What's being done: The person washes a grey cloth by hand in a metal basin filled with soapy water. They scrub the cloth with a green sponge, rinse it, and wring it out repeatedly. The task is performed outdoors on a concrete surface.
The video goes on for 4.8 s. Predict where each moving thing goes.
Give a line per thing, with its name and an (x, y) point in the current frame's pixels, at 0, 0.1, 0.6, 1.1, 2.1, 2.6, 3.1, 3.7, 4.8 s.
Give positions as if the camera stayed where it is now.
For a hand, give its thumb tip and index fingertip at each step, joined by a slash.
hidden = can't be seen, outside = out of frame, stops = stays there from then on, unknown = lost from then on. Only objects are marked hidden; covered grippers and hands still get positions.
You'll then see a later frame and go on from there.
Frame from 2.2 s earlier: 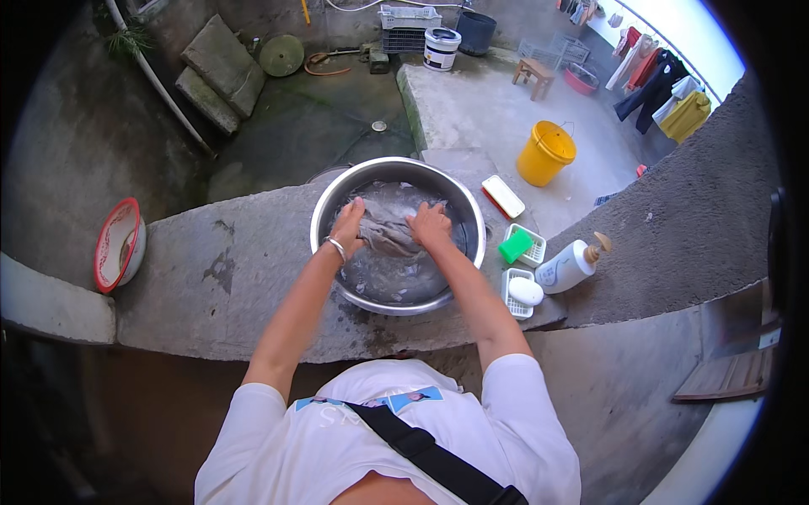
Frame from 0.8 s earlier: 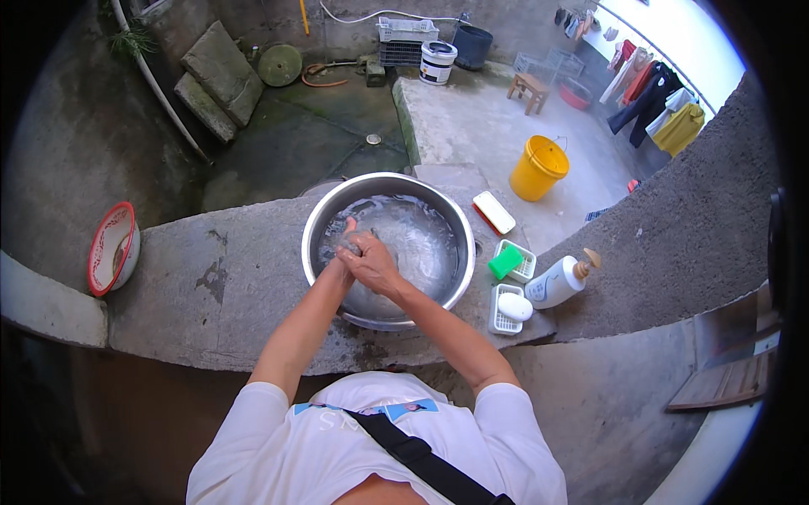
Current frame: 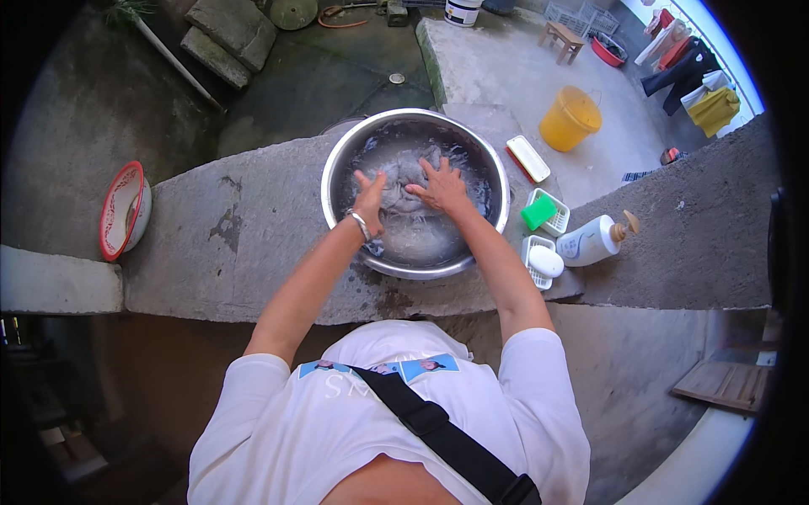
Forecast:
grey cloth: (402, 187) (406, 190) (374, 190) (409, 181) (390, 185) (404, 197) (383, 190) (404, 174) (412, 165)
left hand: (381, 167)/(369, 176) (387, 167)/(373, 175) (384, 152)/(410, 176) (391, 156)/(406, 163) (395, 158)/(409, 164) (370, 162)/(378, 169) (384, 165)/(412, 177) (380, 172)/(356, 159) (382, 141)/(381, 135)
right hand: (412, 183)/(426, 166) (409, 184)/(420, 172) (360, 187)/(368, 189) (415, 152)/(430, 156) (390, 151)/(397, 162) (412, 183)/(423, 158) (374, 183)/(386, 186) (432, 180)/(454, 166) (451, 140)/(454, 140)

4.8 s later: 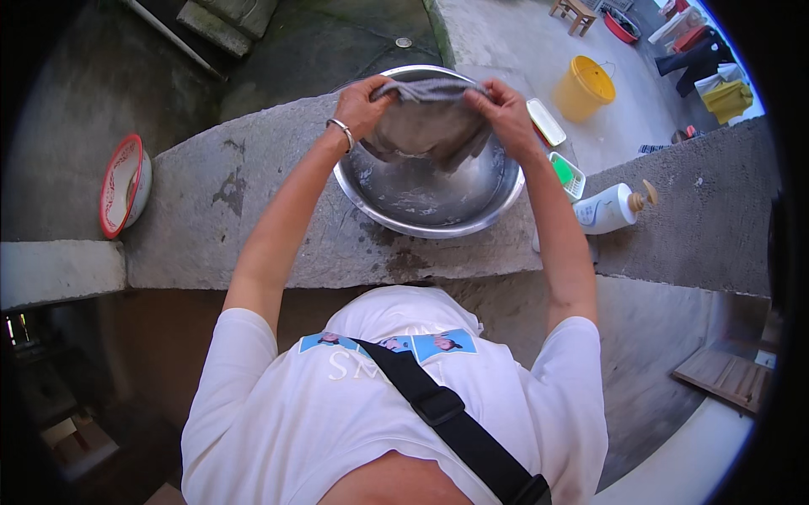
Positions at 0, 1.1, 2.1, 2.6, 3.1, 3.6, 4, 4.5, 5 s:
grey cloth: (427, 120) (416, 151) (423, 152) (433, 141) (373, 173) (418, 148) (431, 163) (425, 141) (435, 151)
left hand: (395, 96)/(393, 90) (413, 160)/(401, 144) (401, 147)/(395, 149) (382, 108)/(388, 119) (397, 142)/(413, 144) (386, 126)/(423, 125) (444, 160)/(437, 161) (415, 128)/(445, 137) (442, 139)/(453, 155)
right hand: (469, 94)/(471, 95) (428, 170)/(431, 166) (448, 155)/(453, 158) (430, 111)/(440, 113) (375, 170)/(382, 169) (477, 128)/(428, 125) (428, 120)/(432, 113) (467, 90)/(445, 92) (427, 105)/(417, 98)

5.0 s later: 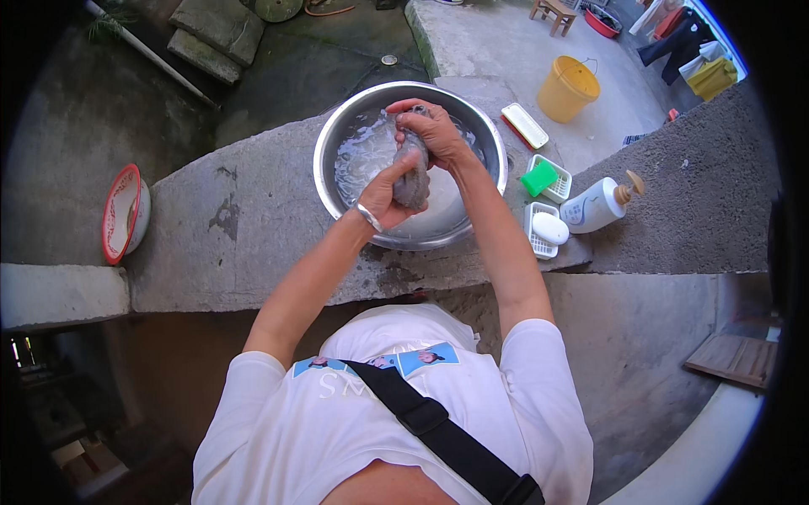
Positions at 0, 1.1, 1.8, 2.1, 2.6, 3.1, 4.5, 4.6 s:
grey cloth: (411, 164) (414, 176) (359, 158) (315, 162) (296, 159) (250, 142) (264, 129) (259, 124)
round metal basin: (410, 165) (410, 165) (410, 165) (414, 165) (407, 160) (341, 96) (362, 81) (354, 72)
left hand: (415, 152)/(429, 167) (427, 171)/(433, 175) (364, 188)/(351, 162) (329, 190)/(320, 179) (314, 176)/(318, 173) (262, 148)/(262, 146) (277, 133)/(281, 128) (271, 128)/(276, 123)
right hand: (400, 121)/(390, 115) (403, 116)/(391, 123) (440, 137)/(459, 120) (487, 180)/(506, 162) (498, 183)/(505, 160) (422, 52)/(415, 46) (440, 30)/(439, 26) (426, 18)/(426, 13)

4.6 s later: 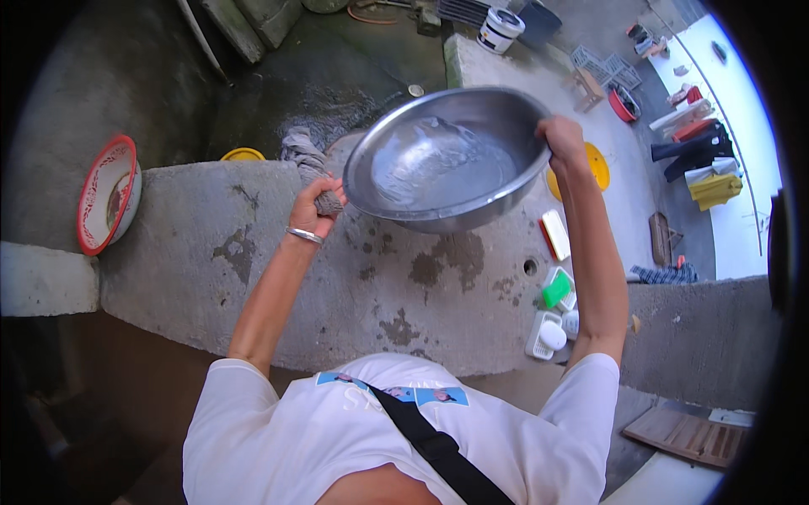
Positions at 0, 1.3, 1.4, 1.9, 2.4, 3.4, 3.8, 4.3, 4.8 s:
grey cloth: (312, 168) (365, 266) (364, 265) (468, 296) (450, 297) (434, 276) (455, 276) (427, 285) (438, 289)
round metal basin: (449, 159) (456, 286) (453, 287) stops
green soap bar: (556, 290) (556, 290) (556, 290) (556, 290) (556, 290) (548, 285) (560, 261) (435, 272) (444, 288)
left hand: (329, 181)/(331, 172) (365, 301)/(364, 279) (365, 300)/(361, 277) (462, 334)/(444, 306) (444, 298)/(446, 280) (432, 276)/(437, 262) (442, 291)/(458, 283) (412, 335)/(414, 330) (446, 294)/(441, 296)
right hand: (538, 129)/(540, 124) (520, 312)/(530, 292) (514, 314)/(525, 294) (503, 314)/(513, 294) (517, 292)/(527, 271) (547, 274)/(552, 274) (552, 266)/(570, 245) (437, 293)/(429, 258) (448, 299)/(440, 281)

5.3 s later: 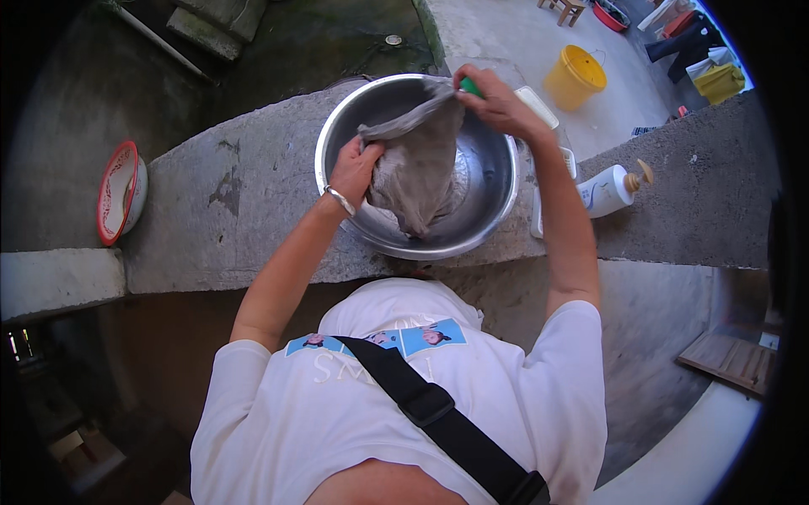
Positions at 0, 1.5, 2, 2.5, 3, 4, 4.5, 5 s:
grey cloth: (415, 162) (417, 171) (414, 173) (412, 175) (414, 174) (421, 184) (448, 147) (416, 173)
green soap bar: (471, 88) (395, 160) (385, 161) (399, 134) (448, 153) (449, 142) (488, 109) (394, 168)
left hand: (388, 151)/(384, 136) (395, 233)/(402, 191) unknown
right hand: (460, 98)/(458, 84) (408, 167)/(415, 155) (397, 166)/(404, 153) (402, 151)/(412, 137) (443, 155)/(455, 152) (445, 143)/(454, 137) (479, 96)/(477, 103) (396, 174)/(407, 161)

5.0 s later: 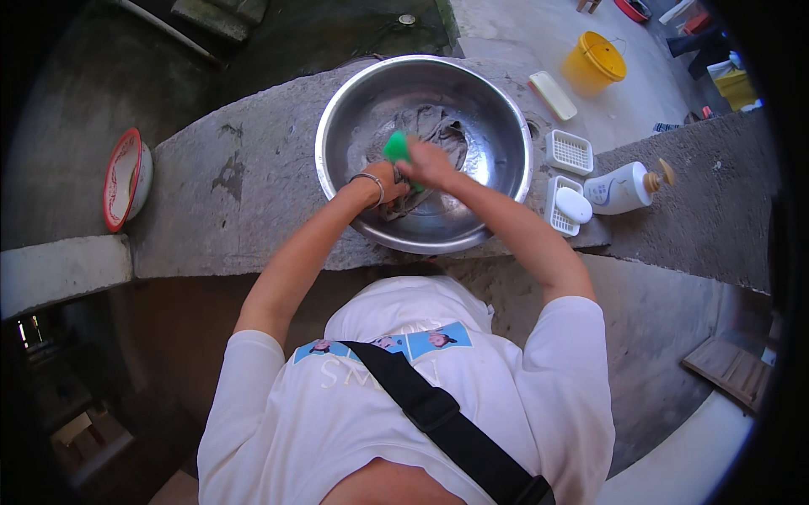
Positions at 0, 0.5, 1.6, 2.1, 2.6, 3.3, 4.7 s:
grey cloth: (423, 158) (423, 159) (418, 163) (427, 128) (419, 155) (420, 166) (421, 157)
green soap bar: (399, 153) (382, 161) (454, 122) (481, 104) (424, 110) (454, 119) (394, 156)
left hand: (402, 190)/(390, 190) (394, 196)/(385, 197) (417, 146)/(404, 132) (406, 127)/(395, 130) (394, 197)/(386, 194) (413, 172)/(394, 163) (397, 209)/(398, 203)
right hand: (403, 158)/(414, 145) (397, 164)/(404, 147) (444, 117)/(451, 122) (470, 95)/(476, 101) (418, 128)/(428, 113) (444, 114)/(452, 119) (405, 162)/(412, 142)

